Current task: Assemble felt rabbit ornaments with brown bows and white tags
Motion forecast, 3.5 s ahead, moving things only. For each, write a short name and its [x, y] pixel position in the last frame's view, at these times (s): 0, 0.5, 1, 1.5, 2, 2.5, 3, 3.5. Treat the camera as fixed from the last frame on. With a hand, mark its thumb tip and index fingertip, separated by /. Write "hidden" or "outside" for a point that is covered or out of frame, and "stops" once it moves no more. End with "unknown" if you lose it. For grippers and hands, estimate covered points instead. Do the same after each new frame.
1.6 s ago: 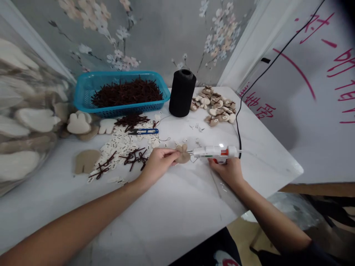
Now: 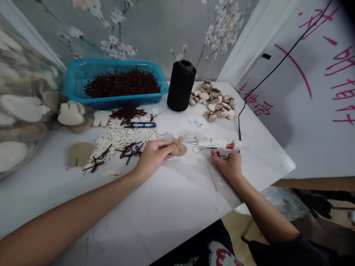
tan felt rabbit piece: [179, 148] [179, 147] [179, 148] [179, 147] [179, 147] [179, 146] [168, 135] [150, 152]
white hot glue gun: [224, 146] [220, 150] [219, 150] [220, 149] [221, 149] [231, 139] [232, 136] [232, 136]
left hand: [177, 146]/[178, 147] [178, 145]/[178, 145] [177, 145]/[178, 145] [178, 144]/[178, 145] [177, 144]/[178, 144] [177, 144]/[178, 144] [168, 132]/[168, 133] [147, 151]/[147, 149]
right hand: [214, 152]/[224, 162] [213, 156]/[223, 164] [213, 157]/[222, 164] [214, 156]/[224, 164] [215, 156]/[225, 164] [221, 144]/[229, 153] [245, 153]/[257, 158] [177, 149]/[175, 147]

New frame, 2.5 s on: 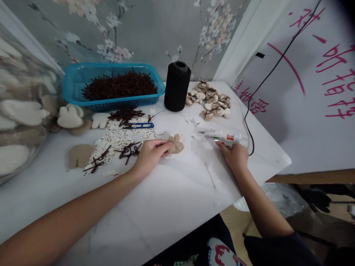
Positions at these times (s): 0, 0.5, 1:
tan felt rabbit piece: [176, 146] [165, 135] [148, 152]
left hand: [174, 143]/[175, 143] [165, 132]/[165, 133] [145, 150]/[145, 149]
right hand: [217, 142]/[226, 151] [240, 150]/[252, 155] [175, 148]/[173, 147]

